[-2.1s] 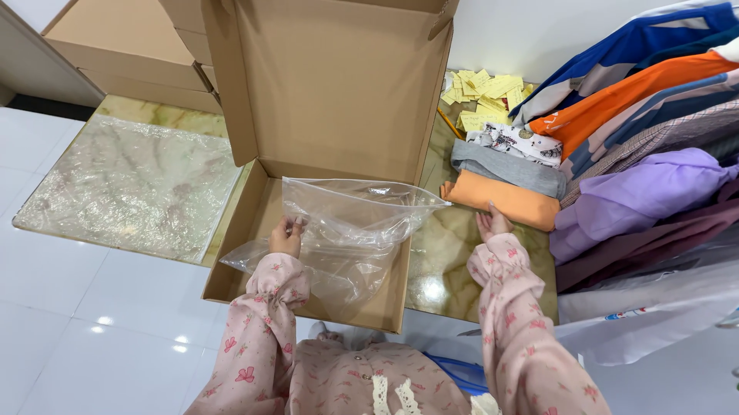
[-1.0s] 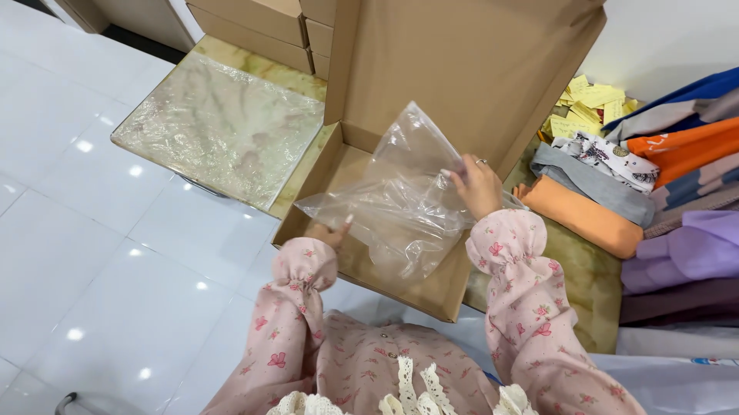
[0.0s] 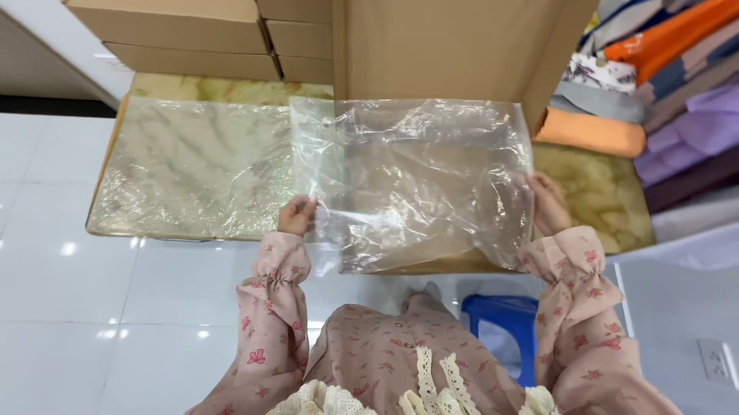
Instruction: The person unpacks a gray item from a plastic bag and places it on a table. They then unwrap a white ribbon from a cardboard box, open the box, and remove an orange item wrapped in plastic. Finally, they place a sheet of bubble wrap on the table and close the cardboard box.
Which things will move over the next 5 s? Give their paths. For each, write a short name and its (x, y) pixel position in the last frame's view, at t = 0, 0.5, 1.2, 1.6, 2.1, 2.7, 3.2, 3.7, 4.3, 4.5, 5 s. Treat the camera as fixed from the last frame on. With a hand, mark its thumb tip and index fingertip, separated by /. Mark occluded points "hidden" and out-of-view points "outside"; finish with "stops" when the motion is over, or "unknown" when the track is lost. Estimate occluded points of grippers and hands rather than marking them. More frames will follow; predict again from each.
clear plastic zip bag: (413, 182) (409, 203) (393, 213) (392, 217) (386, 229) (407, 218) (473, 250) (517, 280) (526, 305) (511, 297) (493, 281)
left hand: (316, 199)/(317, 201) (311, 220)/(315, 231) (284, 225)/(287, 233) (282, 227)/(285, 229) (265, 271)/(264, 261) (294, 211)/(292, 219) (370, 195)/(375, 194) (411, 227)/(413, 220) (517, 274)/(534, 232) (513, 276)/(517, 254) (396, 254)/(389, 255)
right hand: (526, 175)/(525, 174) (531, 213)/(534, 211) (507, 234)/(506, 225) (493, 209)/(493, 211) (496, 197)/(487, 196) (521, 221)/(522, 216) (625, 266)/(616, 269) (664, 310)/(659, 310) (604, 265)/(606, 263) (589, 243)/(592, 242) (642, 245)/(633, 254)

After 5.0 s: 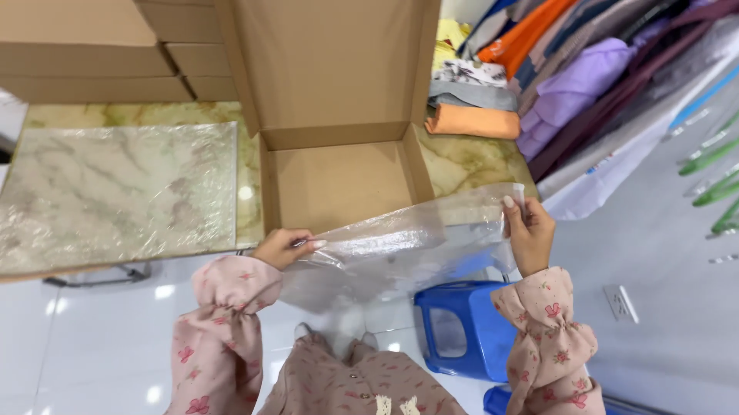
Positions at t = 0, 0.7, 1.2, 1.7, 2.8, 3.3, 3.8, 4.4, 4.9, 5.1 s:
clear plastic zip bag: (402, 251) (172, 248) (92, 224) (111, 196) (122, 195) (133, 198) (112, 189) stops
left hand: (320, 246)/(315, 249) (78, 218)/(81, 226) (40, 229)/(30, 209) (10, 158)/(4, 151) (52, 186)/(36, 170) (62, 186)/(45, 172) (69, 180)/(54, 167) (145, 168)/(127, 151) (94, 158)/(71, 135) (106, 163)/(89, 142)
right hand: (508, 199)/(504, 207) (337, 207)/(334, 202) (270, 190)/(268, 178) (254, 161)/(254, 146) (260, 164)/(266, 160) (270, 170)/(276, 163) (106, 177)/(109, 157) (222, 151)/(238, 130) (226, 150)/(244, 130) (211, 149)/(216, 125)

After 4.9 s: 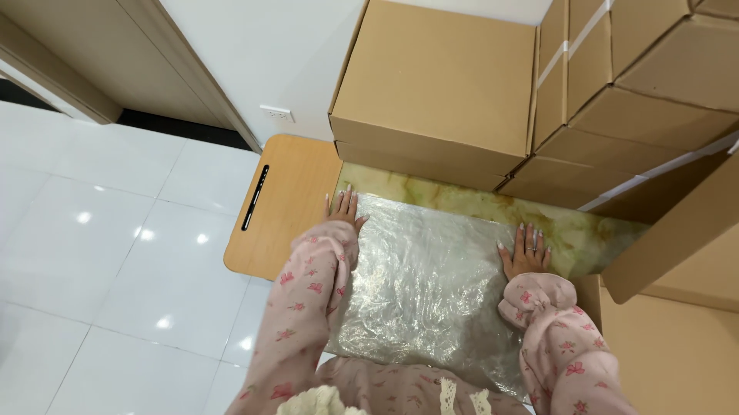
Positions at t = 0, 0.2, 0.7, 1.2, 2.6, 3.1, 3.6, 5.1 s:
brown cardboard mailer box: (681, 305) (681, 305) (681, 305) (681, 305) (681, 305) (681, 305) (681, 305) (726, 290)
left hand: (373, 217)/(360, 191) (389, 232)/(382, 208) (359, 267)/(354, 242) (354, 267)/(345, 244) (325, 314)/(317, 291) (353, 306)/(349, 287) (512, 305)/(512, 294) outside
right hand: (498, 244)/(519, 224) (483, 240)/(499, 217) (466, 287)/(478, 263) (410, 289)/(415, 267) (482, 340)/(495, 315) (510, 349)/(516, 333) outside outside

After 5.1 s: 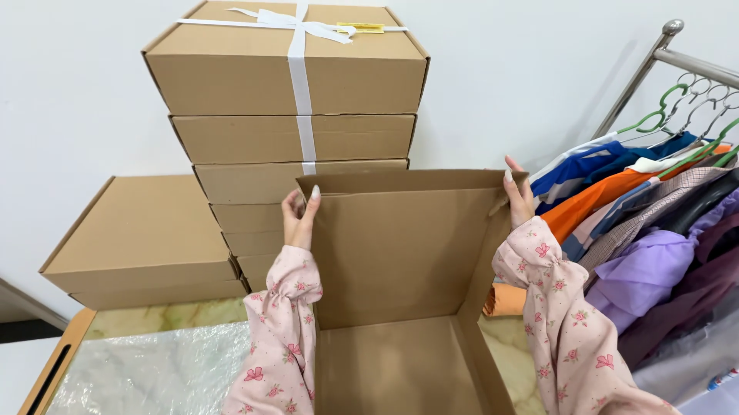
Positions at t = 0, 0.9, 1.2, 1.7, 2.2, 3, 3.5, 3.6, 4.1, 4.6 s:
brown cardboard mailer box: (398, 311) (404, 354) (392, 337) (396, 339) (395, 345) (396, 349) (393, 347) (392, 347) (392, 345) (385, 334)
left hand: (319, 193)/(298, 192) (295, 391)/(300, 365) outside outside outside outside outside/(302, 405) outside/(301, 402) outside outside
right hand: (512, 172)/(509, 158) (533, 353)/(520, 353) (504, 398)/(499, 393) outside/(503, 408) (487, 404)/(501, 390) outside/(496, 379) outside/(476, 371) outside/(477, 372) outside/(476, 373) outside/(478, 376)

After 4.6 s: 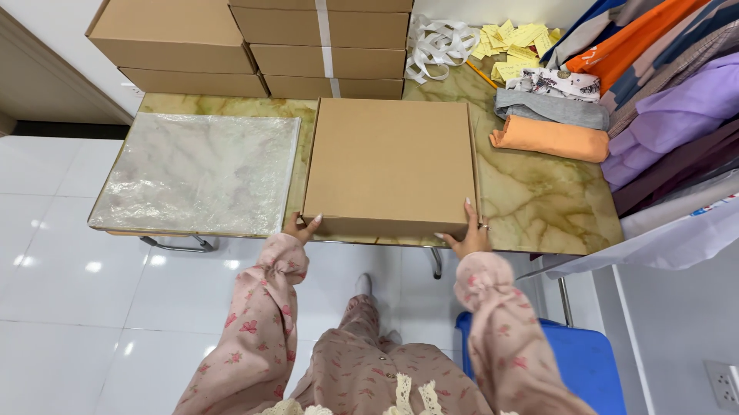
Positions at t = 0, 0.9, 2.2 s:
brown cardboard mailer box: (393, 165) (334, 141) (125, 16)
left hand: (319, 214)/(302, 209) (247, 206)/(254, 210) (24, 50)/(55, 72)
right hand: (443, 239)/(466, 201) (435, 195)/(435, 197) (218, 75)/(248, 80)

